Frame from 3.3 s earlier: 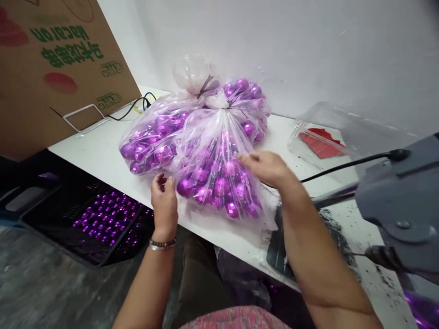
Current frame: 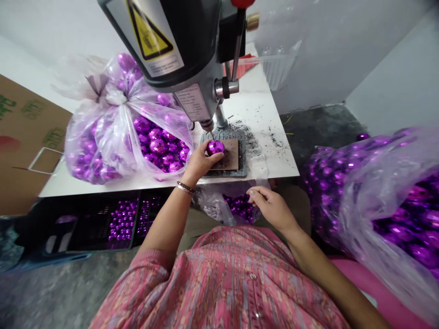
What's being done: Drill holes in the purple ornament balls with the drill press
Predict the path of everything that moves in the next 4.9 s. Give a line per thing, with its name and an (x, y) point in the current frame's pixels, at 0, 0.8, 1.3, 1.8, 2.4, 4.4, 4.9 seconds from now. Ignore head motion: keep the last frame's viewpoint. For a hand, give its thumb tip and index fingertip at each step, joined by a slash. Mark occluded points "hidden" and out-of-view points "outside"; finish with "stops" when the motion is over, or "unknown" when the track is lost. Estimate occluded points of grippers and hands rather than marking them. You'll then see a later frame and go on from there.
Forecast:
drill press lever with red knob: (238, 41) (238, 41) (238, 41) (242, 42) (250, 106) hidden hidden
shiny purple ornament ball: (215, 149) (220, 147) (222, 148) (224, 148) (225, 149) hidden hidden
shiny purple ornament ball: hidden hidden hidden hidden hidden (186, 153) (200, 151)
left hand: (221, 154)/(215, 140) (226, 156)/(224, 140) (230, 156)/(222, 140) (231, 155)/(224, 142) (232, 156)/(224, 141) (185, 161)/(186, 147) (198, 145)/(203, 147)
right hand: (247, 189)/(247, 194) (217, 146)/(226, 144) (289, 37)/(277, 69) outside/(246, 18) (245, 108)/(250, 94) unknown

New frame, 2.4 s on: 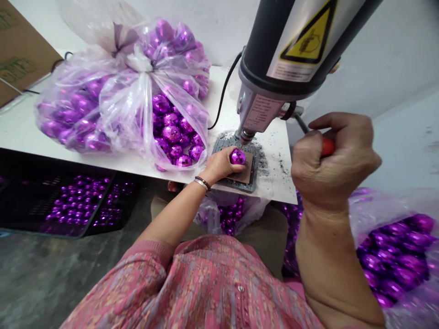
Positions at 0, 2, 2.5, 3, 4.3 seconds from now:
drill press lever with red knob: (312, 134) hidden hidden (326, 99) hidden
shiny purple ornament ball: hidden (197, 149) (218, 153) (228, 154) (236, 157)
left hand: (243, 167)/(239, 150) (193, 157)/(198, 143) (220, 146)/(219, 150) (233, 160)/(225, 148) (242, 166)/(236, 155)

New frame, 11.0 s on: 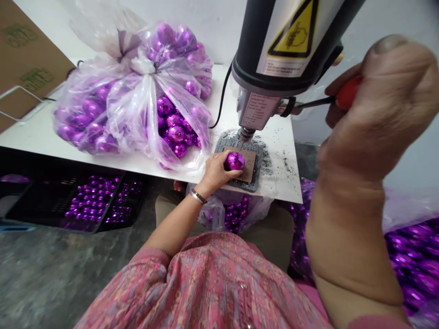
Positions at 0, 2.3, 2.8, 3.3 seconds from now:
shiny purple ornament ball: hidden (229, 156) (236, 155) (238, 157)
left hand: (240, 172)/(236, 156) (233, 166)/(230, 147) (240, 163)/(239, 147) (244, 166)/(240, 153)

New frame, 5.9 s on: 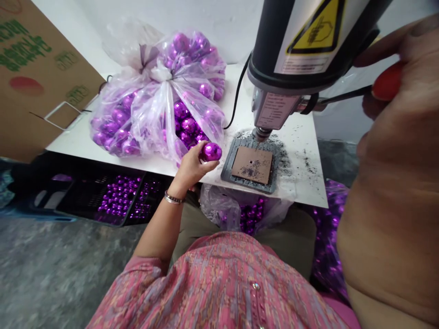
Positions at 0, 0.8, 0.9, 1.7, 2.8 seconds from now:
drill press lever with red knob: (358, 91) (358, 91) (360, 92) (338, 105) (363, 89)
shiny purple ornament ball: (211, 153) (243, 153) (243, 153) (252, 155) (251, 155)
left hand: (216, 161)/(211, 144) (251, 161)/(242, 148) (252, 160)/(243, 148) (258, 166)/(253, 149) (251, 169)/(248, 154)
right hand: outside/(352, 60) (429, 6)/(359, 76) (428, 5)/(357, 80) (368, 97)/(321, 92) outside/(371, 78)

